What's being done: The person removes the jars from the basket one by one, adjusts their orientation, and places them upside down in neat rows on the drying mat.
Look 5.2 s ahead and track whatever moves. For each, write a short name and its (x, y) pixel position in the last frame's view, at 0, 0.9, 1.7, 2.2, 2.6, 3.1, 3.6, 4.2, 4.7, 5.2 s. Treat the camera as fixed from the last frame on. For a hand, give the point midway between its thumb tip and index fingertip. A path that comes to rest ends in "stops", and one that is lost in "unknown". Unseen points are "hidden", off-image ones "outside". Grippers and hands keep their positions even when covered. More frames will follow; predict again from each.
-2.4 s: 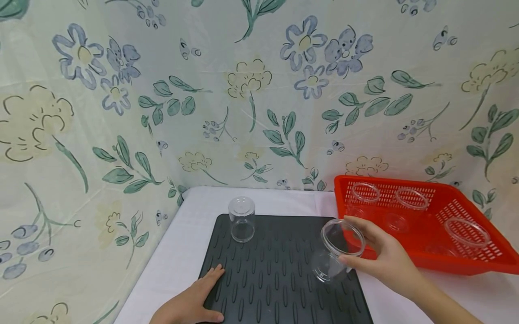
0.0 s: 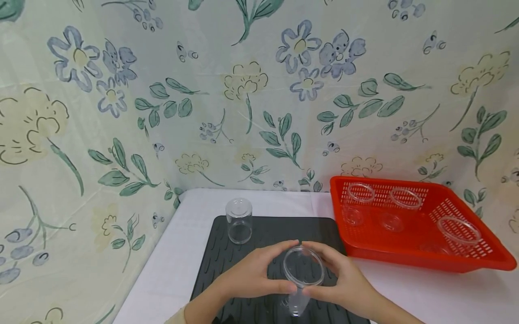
clear plastic jar: (299, 281) (296, 283) (290, 271) (292, 265) (293, 262) (289, 259) (294, 262) (302, 259) stops
left hand: (301, 263) (304, 266) (298, 256) (299, 249) (298, 245) (291, 242) (284, 245) (281, 253) (285, 262) (289, 269)
right hand: (306, 264) (304, 265) (311, 265) (300, 274) (293, 274) (296, 274) (314, 270) (330, 258) (335, 250) (332, 247)

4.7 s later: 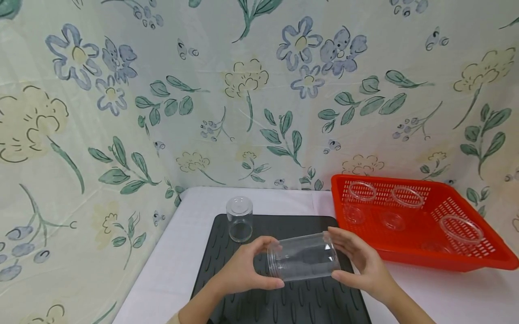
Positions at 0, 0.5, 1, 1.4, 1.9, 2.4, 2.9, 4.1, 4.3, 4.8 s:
clear plastic jar: (303, 257) (303, 257) (304, 259) (303, 262) (302, 264) (304, 265) (305, 264) (293, 239) (288, 228) (284, 217)
left hand: (285, 260) (289, 267) (293, 273) (298, 276) (299, 276) (279, 274) (242, 289) (233, 298) unknown
right hand: (336, 249) (332, 246) (323, 247) (314, 248) (310, 249) (313, 250) (313, 248) (298, 223) (294, 213) (288, 200)

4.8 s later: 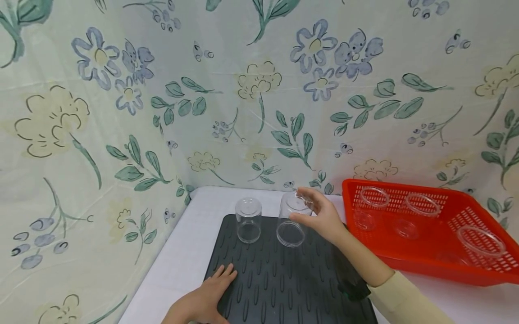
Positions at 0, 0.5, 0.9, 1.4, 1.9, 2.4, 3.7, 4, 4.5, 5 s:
right hand: (298, 202) (292, 205) (289, 208) (287, 211) (292, 209) (307, 216) (389, 234) (411, 236) (457, 234) (498, 237)

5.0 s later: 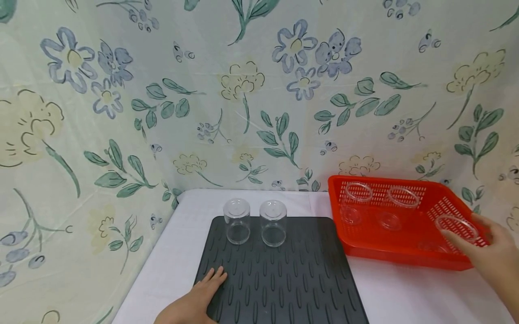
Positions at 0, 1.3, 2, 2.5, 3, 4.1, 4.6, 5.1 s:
clear plastic jar: (445, 239) hidden hidden (453, 232) (450, 226) (409, 220) (391, 226) (377, 232)

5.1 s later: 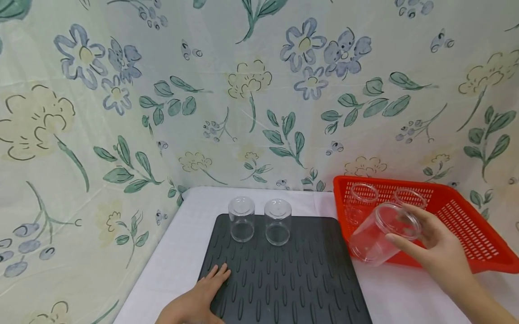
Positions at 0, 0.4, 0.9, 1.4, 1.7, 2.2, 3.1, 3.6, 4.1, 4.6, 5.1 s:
clear plastic jar: (384, 234) (371, 243) (360, 252) (343, 261) (333, 262) (319, 263) (310, 272) (305, 274) (300, 276) stops
right hand: (400, 218) (388, 228) (373, 238) (354, 246) (342, 249) (327, 249) (317, 258) (311, 260) (306, 262) (306, 262) (310, 264)

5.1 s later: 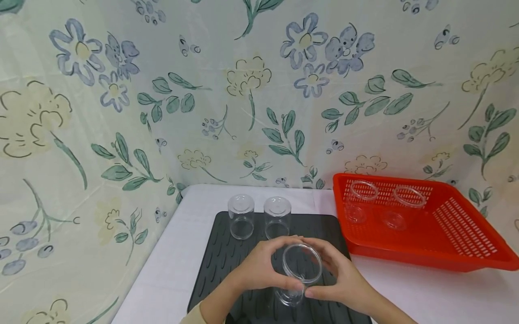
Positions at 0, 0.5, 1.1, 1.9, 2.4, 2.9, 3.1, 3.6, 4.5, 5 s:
clear plastic jar: (297, 274) (297, 267) (301, 266) (297, 267) (299, 265) (302, 261) (303, 259) (306, 258) (310, 254) (311, 255)
left hand: (305, 263) (306, 256) (307, 255) (297, 252) (288, 252) (286, 255) (286, 256) (292, 263) (307, 269) (312, 269)
right hand: (309, 262) (305, 269) (299, 278) (305, 279) (318, 273) (328, 262) (330, 258) (335, 250) (325, 241) (320, 241)

